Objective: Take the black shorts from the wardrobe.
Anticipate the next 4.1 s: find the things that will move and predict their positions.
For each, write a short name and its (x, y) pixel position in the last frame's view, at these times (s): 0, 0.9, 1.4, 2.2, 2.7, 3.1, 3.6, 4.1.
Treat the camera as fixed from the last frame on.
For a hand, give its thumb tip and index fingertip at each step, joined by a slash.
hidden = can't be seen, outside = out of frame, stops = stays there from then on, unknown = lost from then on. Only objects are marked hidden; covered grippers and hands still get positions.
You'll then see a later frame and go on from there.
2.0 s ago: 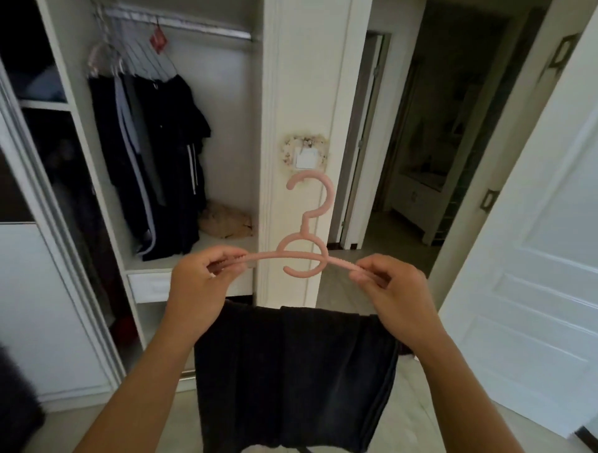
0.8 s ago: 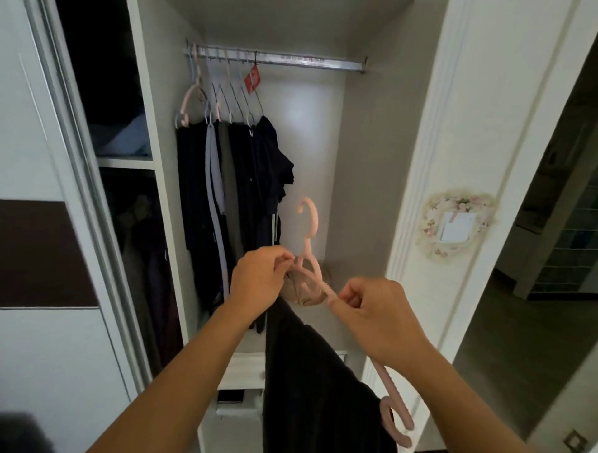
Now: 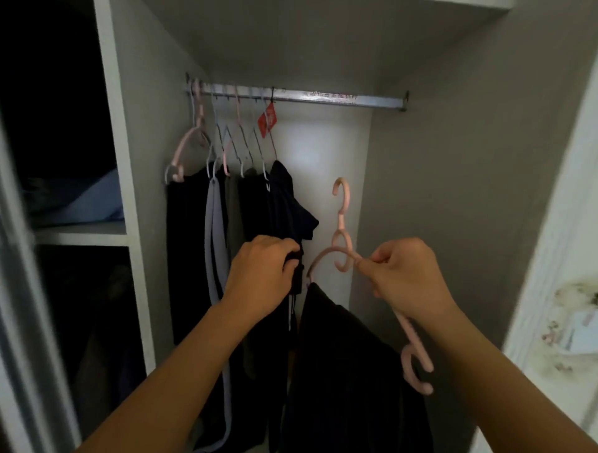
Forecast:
black shorts on pink hanger: (350, 383) (277, 222) (279, 215) (285, 232) (262, 252) (262, 252) (262, 252) hidden
left hand: (294, 258)/(296, 247) (287, 198)/(281, 189) (284, 193)/(276, 186) (291, 203)/(277, 206) (298, 233)/(295, 229) (327, 323)/(328, 311) outside unknown
right hand: (351, 254)/(368, 279) (302, 136)/(314, 147) (277, 119)/(286, 124) (283, 137)/(289, 156) (308, 211)/(313, 226) (318, 324)/(331, 319) outside unknown

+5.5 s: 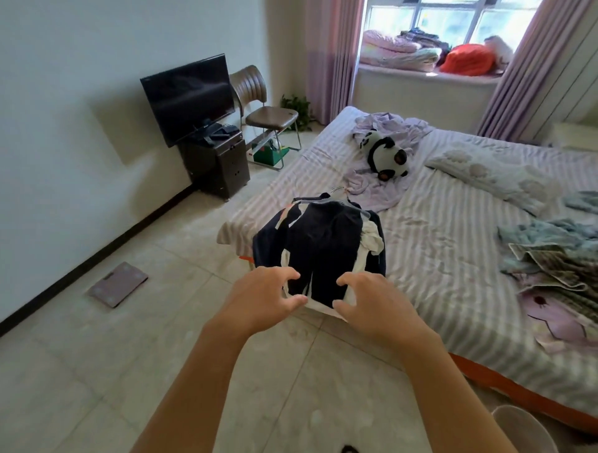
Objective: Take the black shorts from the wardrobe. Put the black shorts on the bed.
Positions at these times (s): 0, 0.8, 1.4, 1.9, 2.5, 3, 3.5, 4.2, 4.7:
black shorts on clear hanger: (324, 248) (324, 248) (324, 248) (324, 248) (325, 246) (325, 234) (322, 205) (307, 144) (277, 172)
left hand: (308, 294)/(300, 269) (329, 179)/(324, 171) (317, 156)/(318, 152) (322, 181)/(322, 178) (318, 206)/(315, 197) (314, 186)/(316, 190) (314, 163)/(314, 156) (283, 106)/(278, 102) (236, 131)/(231, 123)
right hand: (334, 296)/(336, 275) (346, 182)/(347, 176) (337, 162)/(340, 160) (349, 184)/(352, 183) (348, 210)/(355, 204) (352, 195)/(355, 193) (349, 162)/(353, 163) (328, 100)/(330, 101) (281, 106)/(280, 106)

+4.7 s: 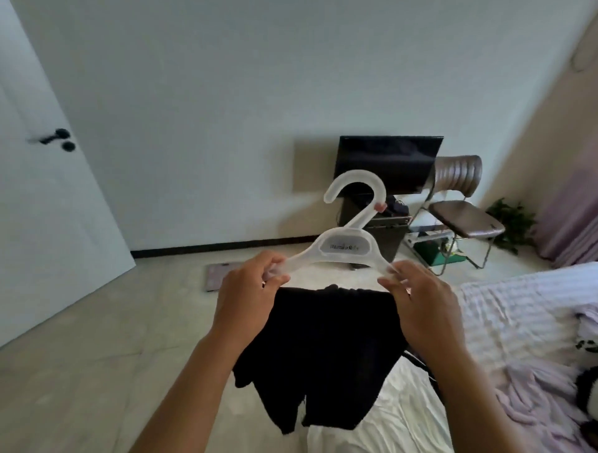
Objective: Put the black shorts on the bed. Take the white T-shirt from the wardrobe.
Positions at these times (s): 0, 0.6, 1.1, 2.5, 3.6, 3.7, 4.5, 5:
black shorts on clear hanger: (322, 350) outside outside hidden hidden hidden hidden hidden
left hand: (285, 274)/(286, 260) outside unknown
right hand: (385, 276)/(385, 274) outside outside unknown

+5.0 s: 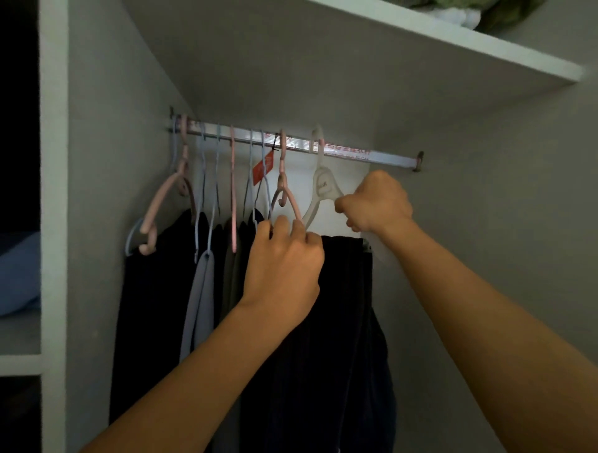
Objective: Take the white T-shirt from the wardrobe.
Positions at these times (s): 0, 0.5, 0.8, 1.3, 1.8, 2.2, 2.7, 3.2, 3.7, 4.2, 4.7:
black shorts on clear hanger: (346, 336) (328, 310) (317, 318) (324, 332) (325, 359) (325, 359) (325, 359) hidden hidden hidden hidden
left hand: (306, 256)/(305, 242) (301, 260)/(298, 254) (300, 260)/(297, 253) (308, 289)/(306, 282) (342, 318)/(334, 308) outside/(372, 404) outside unknown
right hand: (339, 199)/(352, 209) (316, 181)/(321, 182) (308, 196)/(317, 196) (312, 196)/(326, 215) (348, 294)/(354, 306) outside/(384, 430) outside unknown

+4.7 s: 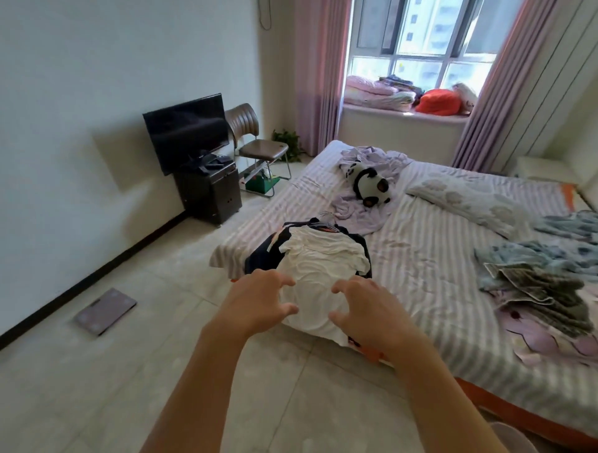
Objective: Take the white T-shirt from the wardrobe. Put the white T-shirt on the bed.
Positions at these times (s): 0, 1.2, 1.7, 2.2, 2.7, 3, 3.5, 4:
white T-shirt on wire hanger: (318, 280) (318, 280) (318, 280) (318, 280) (316, 277) (318, 270) (318, 250) (317, 261)
left hand: (301, 307)/(296, 278) (324, 190)/(323, 184) (312, 190)/(311, 188) (308, 219)/(305, 213) (303, 224)/(302, 223) (303, 222)/(302, 217) (299, 197)/(299, 200) (293, 209)/(294, 211)
right hand: (329, 306)/(329, 281) (342, 192)/(344, 190) (338, 188)/(339, 188) (341, 222)/(345, 221) (346, 231)/(345, 232) (347, 222)/(345, 222) (349, 207)/(345, 206) (341, 216)/(337, 216)

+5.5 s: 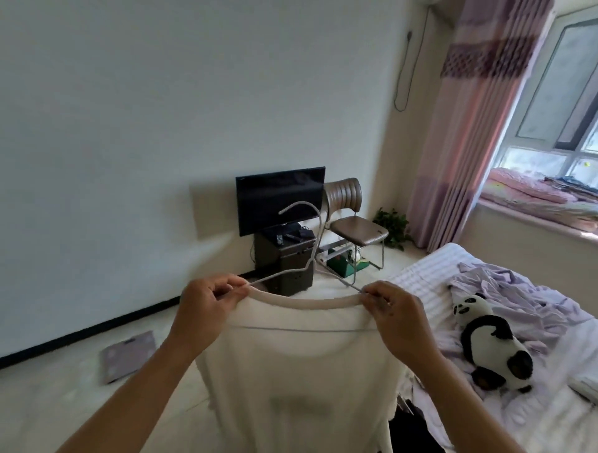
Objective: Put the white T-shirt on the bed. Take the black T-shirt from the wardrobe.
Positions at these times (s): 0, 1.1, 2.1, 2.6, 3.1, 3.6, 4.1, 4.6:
white T-shirt on wire hanger: (301, 388) outside hidden hidden hidden hidden hidden hidden

